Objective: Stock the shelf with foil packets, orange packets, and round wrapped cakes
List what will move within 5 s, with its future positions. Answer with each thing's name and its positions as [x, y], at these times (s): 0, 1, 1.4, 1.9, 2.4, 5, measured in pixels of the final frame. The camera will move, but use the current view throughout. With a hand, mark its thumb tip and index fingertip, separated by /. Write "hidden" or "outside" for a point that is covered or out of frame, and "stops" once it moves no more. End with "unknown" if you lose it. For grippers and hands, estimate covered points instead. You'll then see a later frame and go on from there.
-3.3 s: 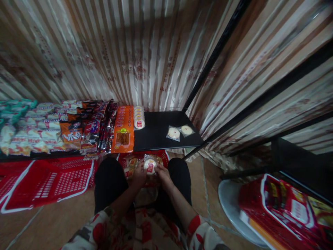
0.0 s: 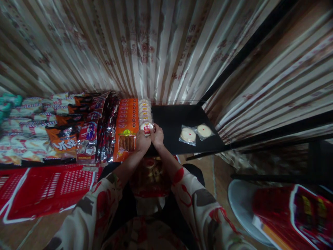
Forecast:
left hand: [148, 136]/[146, 133] [146, 137]/[145, 131] [146, 137]/[145, 131] [146, 140]/[148, 134] [148, 153]/[152, 147] [144, 166]/[146, 166]
right hand: [152, 130]/[153, 124] [151, 129]/[152, 125] [151, 129]/[152, 125] [152, 131]/[154, 126] [157, 144]/[155, 137] [153, 164]/[151, 163]

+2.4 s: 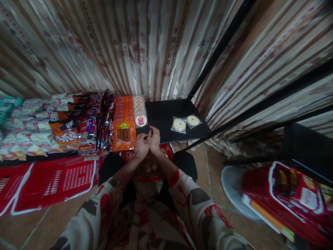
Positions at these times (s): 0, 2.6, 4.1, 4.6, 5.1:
round white wrapped cake with red label: hidden hidden [150, 161] [152, 161] [151, 151]
left hand: [144, 141]/[148, 136] [142, 157]/[144, 157] [143, 166]/[144, 161] [144, 164]/[147, 158] [144, 156]/[145, 148]
right hand: [151, 133]/[150, 127] [150, 154]/[149, 154] [155, 161]/[154, 160] [158, 162]/[157, 159] [156, 153]/[156, 149]

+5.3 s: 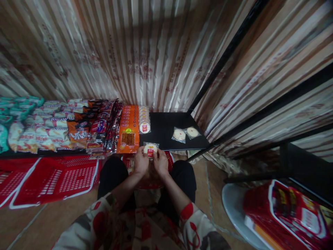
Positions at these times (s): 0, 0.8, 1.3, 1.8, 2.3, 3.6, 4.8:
round white wrapped cake with red label: [150, 151] [147, 138] [146, 133] [146, 131] [146, 130] [146, 128] [146, 127]
left hand: [144, 154]/[145, 148] [143, 141]/[142, 135] [145, 138]/[143, 131] [146, 140]/[144, 131] [146, 141]/[145, 131] [143, 131]/[142, 124] [146, 130]/[143, 123]
right hand: [156, 152]/[155, 149] [151, 139]/[152, 137] [150, 135]/[151, 133] [150, 133]/[150, 131] [149, 132]/[150, 130] [149, 131]/[150, 128] [149, 131]/[152, 127]

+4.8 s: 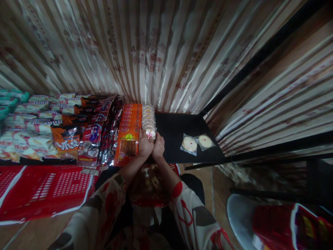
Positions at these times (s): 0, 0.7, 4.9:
left hand: [150, 138]/[146, 129] [154, 163]/[158, 160] [142, 183]/[144, 184]
right hand: [153, 139]/[157, 133] [156, 161]/[155, 152] [155, 178]/[151, 180]

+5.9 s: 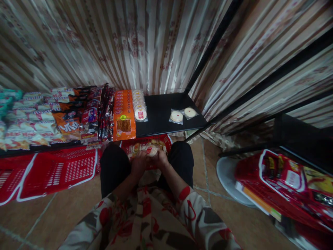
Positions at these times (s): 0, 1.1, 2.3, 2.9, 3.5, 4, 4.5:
round white wrapped cake with red label: [152, 151] [154, 149] [147, 141] [145, 134] [144, 125] [143, 121] [142, 119]
left hand: [146, 157]/[148, 157] [151, 156]/[153, 154] [141, 144]/[141, 141] [138, 138]/[140, 134] [138, 130]/[140, 125] [138, 127]/[139, 121] [139, 125]/[138, 119]

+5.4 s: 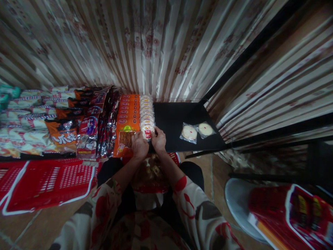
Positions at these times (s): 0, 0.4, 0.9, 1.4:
left hand: [143, 140]/[144, 132] [143, 139]/[144, 132] [143, 141]/[143, 133] [146, 157]/[151, 152]
right hand: [153, 132]/[154, 127] [153, 132]/[154, 128] [153, 133]/[156, 128] [154, 147]/[155, 140]

